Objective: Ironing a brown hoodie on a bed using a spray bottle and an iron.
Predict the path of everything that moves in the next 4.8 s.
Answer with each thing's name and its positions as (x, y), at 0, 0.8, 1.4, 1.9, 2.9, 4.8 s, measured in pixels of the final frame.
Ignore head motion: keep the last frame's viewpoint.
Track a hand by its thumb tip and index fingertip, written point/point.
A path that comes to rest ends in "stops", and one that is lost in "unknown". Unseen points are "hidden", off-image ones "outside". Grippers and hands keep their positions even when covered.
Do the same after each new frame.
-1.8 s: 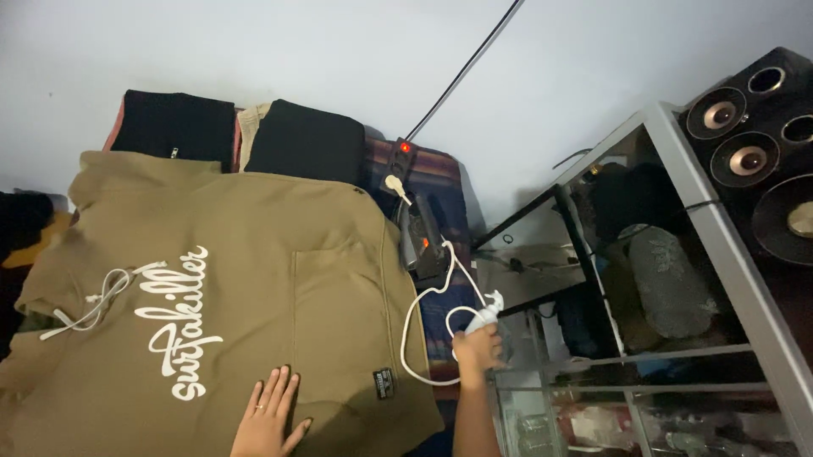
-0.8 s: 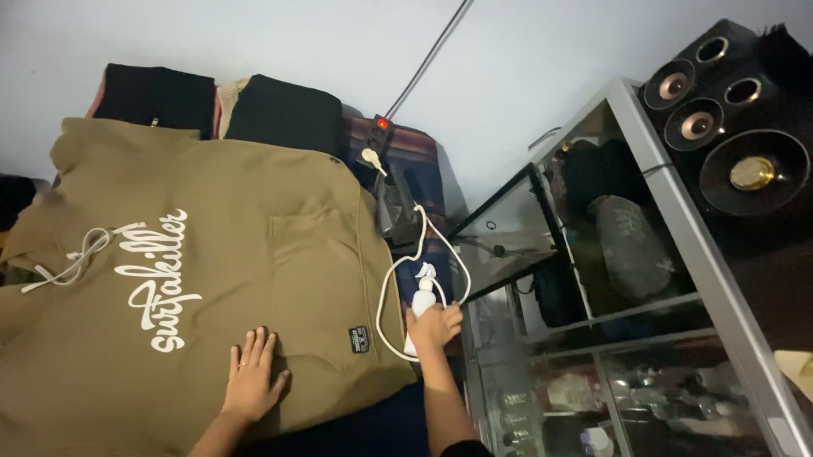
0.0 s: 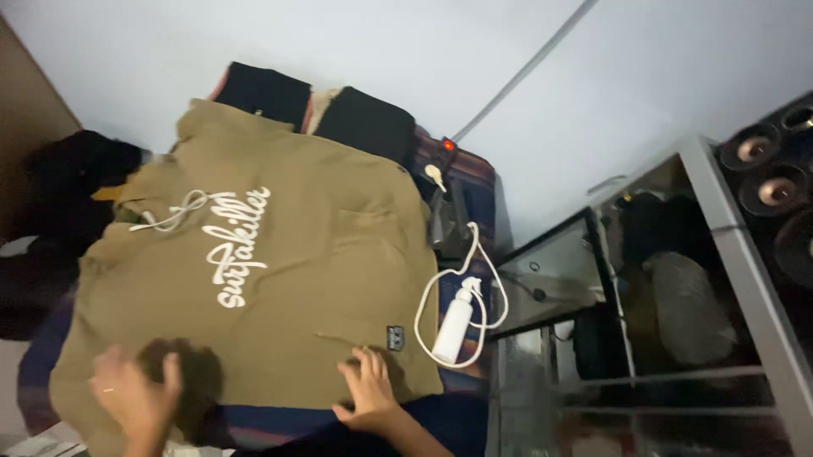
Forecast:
brown hoodie with white lettering: (260, 267) (253, 258) (254, 307) (252, 322) (246, 352) outside
left hand: (172, 357)/(131, 357) (131, 300)/(112, 314) (40, 283)/(57, 275) (107, 350)/(77, 370) outside unknown
right hand: (339, 403)/(345, 362) (376, 310)/(364, 286) (499, 426)/(529, 433) unknown

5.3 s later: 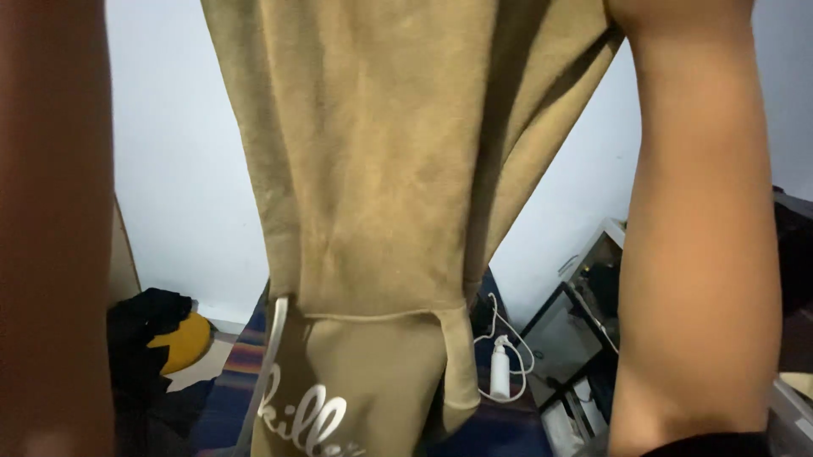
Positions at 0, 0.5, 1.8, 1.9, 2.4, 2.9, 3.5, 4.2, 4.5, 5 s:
brown hoodie with white lettering: (381, 241) (437, 323) (352, 419) (350, 422) (353, 439) (365, 432) (357, 424) stops
white spray bottle: (500, 371) (500, 371) (500, 371) (500, 371) (500, 371) (500, 371) (500, 371) (500, 371) (500, 371) (516, 377)
right hand: (698, 6)/outside (655, 211)/(667, 199) (410, 331)/(418, 329) (400, 360)/(407, 356) (408, 424)/(416, 421) (398, 401)/(409, 379) (402, 363)/(413, 358) (381, 360)/(412, 326) (451, 347)/(465, 334) (507, 378)/(532, 367)

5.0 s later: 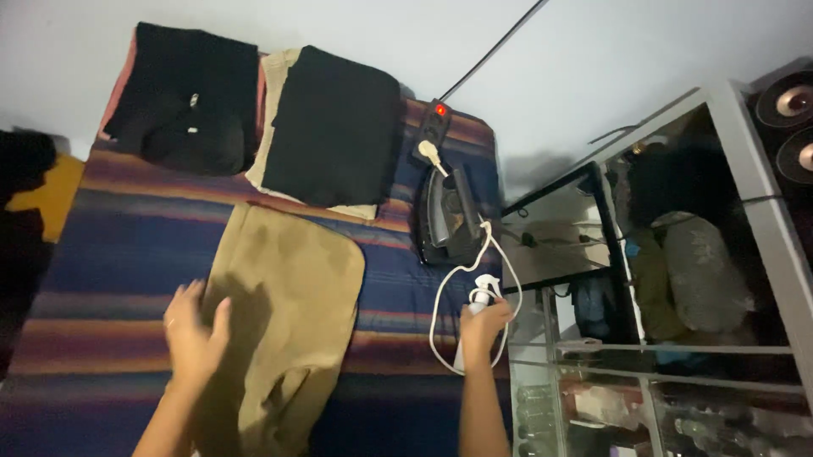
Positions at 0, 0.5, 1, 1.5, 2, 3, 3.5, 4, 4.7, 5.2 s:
brown hoodie with white lettering: (280, 336) (280, 336) (281, 346) (279, 346) (270, 327) (270, 327) (270, 327) (270, 327) (271, 348) (273, 357)
white spray bottle: (474, 324) (481, 356) (390, 376) (363, 376) (386, 342) (407, 171) (404, 159) stops
dark clothes iron with white cord: (451, 212) (451, 212) (451, 212) (451, 212) (451, 212) (451, 212) (449, 214) (461, 243) (284, 302) (232, 335)
left hand: (227, 302)/(203, 282) (174, 373)/(148, 365) (207, 364)/(180, 381) (188, 361)/(193, 368) (192, 386)/(156, 386) unknown
right hand: (465, 302)/(499, 295) (481, 324)/(458, 329) (373, 355)/(370, 315) (314, 346)/(306, 337) (355, 296)/(350, 308) (418, 142)/(435, 131) (445, 172)/(479, 157) (461, 215)/(474, 206) (263, 320)/(280, 290) (212, 365)/(230, 333)

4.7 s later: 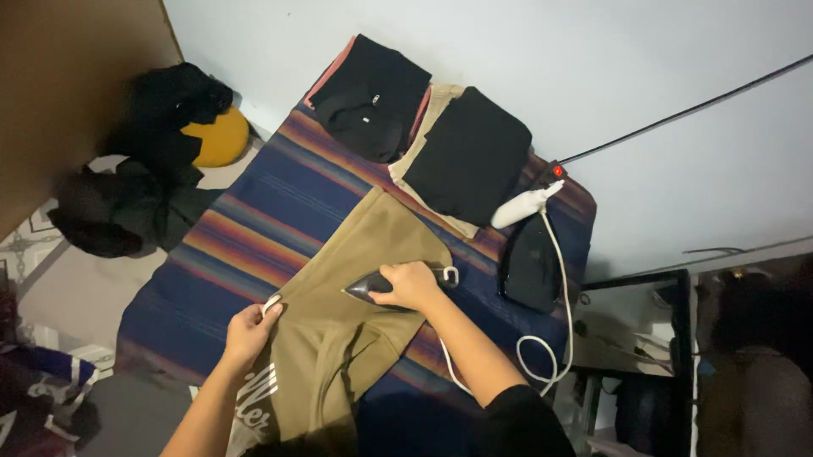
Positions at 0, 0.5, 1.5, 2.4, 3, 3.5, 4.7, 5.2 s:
brown hoodie with white lettering: (340, 324) (342, 332) (337, 329) (354, 312) (354, 312) (354, 312) (369, 285) (360, 291)
dark clothes iron with white cord: (394, 287) (343, 296) (347, 291) (391, 277) (390, 250) (443, 273) (427, 247) (415, 230)
left hand: (280, 305)/(278, 316) (272, 301)/(272, 317) (267, 307)/(262, 318) (348, 303)/(334, 259) (363, 286)/(349, 241) (364, 273)/(351, 231) (362, 194)/(351, 197) (342, 234)/(335, 235)
right hand: (368, 295)/(387, 277) (319, 314)/(338, 295) (316, 308)/(338, 293) (364, 265)/(388, 263) (373, 229)/(396, 233) (429, 254)/(452, 256) (415, 233)/(435, 230) (399, 225)/(419, 217)

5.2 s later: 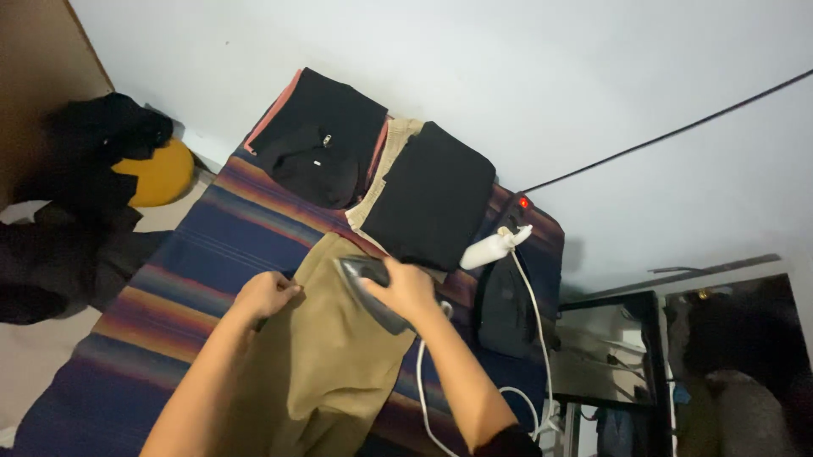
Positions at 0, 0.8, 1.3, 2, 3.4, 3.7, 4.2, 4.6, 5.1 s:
brown hoodie with white lettering: (324, 355) (308, 369) (307, 373) (302, 375) (286, 393) (290, 390) (289, 388) (296, 395) (292, 388)
dark clothes iron with white cord: (379, 291) (318, 279) (334, 301) (306, 288) (299, 333) (270, 329) (298, 343) (274, 353) (325, 363)
left hand: (301, 289)/(294, 290) (253, 354)/(240, 366) (253, 350)/(243, 365) (239, 364)/(237, 372) (225, 377)/(225, 368) (218, 387)/(211, 375) (215, 380)/(209, 368) stops
right hand: (362, 282)/(384, 269) (296, 266)/(317, 255) (313, 289)/(334, 281) (284, 271)/(306, 262) (273, 336)/(301, 320) (241, 337)/(264, 318) (277, 357)/(295, 337) (247, 376)/(271, 352) (304, 385)/(322, 361)

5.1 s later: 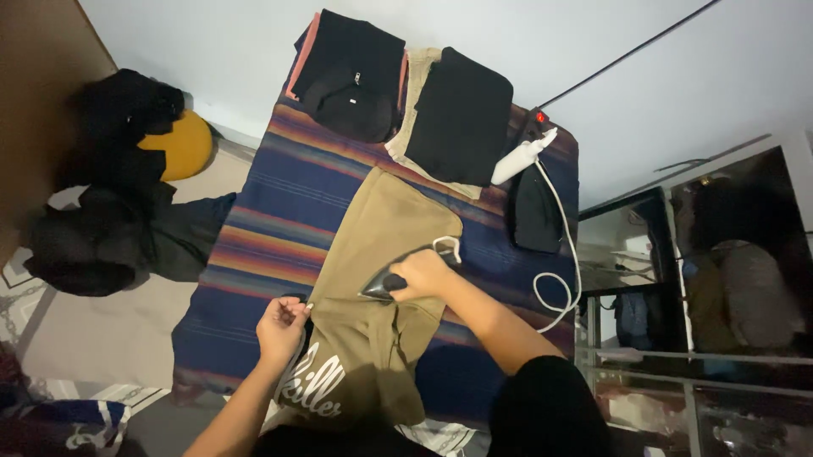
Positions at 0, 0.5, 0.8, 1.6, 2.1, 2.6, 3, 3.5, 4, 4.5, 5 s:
brown hoodie with white lettering: (368, 311) (371, 312) (374, 304) (401, 285) stops
dark clothes iron with white cord: (404, 279) (380, 281) (425, 263) (431, 237) (422, 229) (421, 227) (420, 226) (421, 228) (444, 233) (462, 239) (464, 241)
left hand: (308, 307)/(298, 300) (305, 307)/(294, 301) (307, 307)/(296, 301) (398, 232)/(388, 204) (391, 231)/(380, 204) (392, 230)/(380, 203) (391, 230)/(380, 203) (394, 229)/(381, 202) (394, 229)/(380, 202) (394, 229)/(380, 202) (365, 238)/(359, 218)
right hand: (391, 298)/(400, 278) (366, 302)/(374, 281) (408, 274)/(419, 259) (415, 219)/(432, 217) (405, 209)/(423, 207) (406, 208)/(423, 205) (406, 208)/(423, 206) (405, 209)/(423, 206) (430, 217)/(447, 210) (449, 222)/(467, 219) (448, 224)/(467, 218)

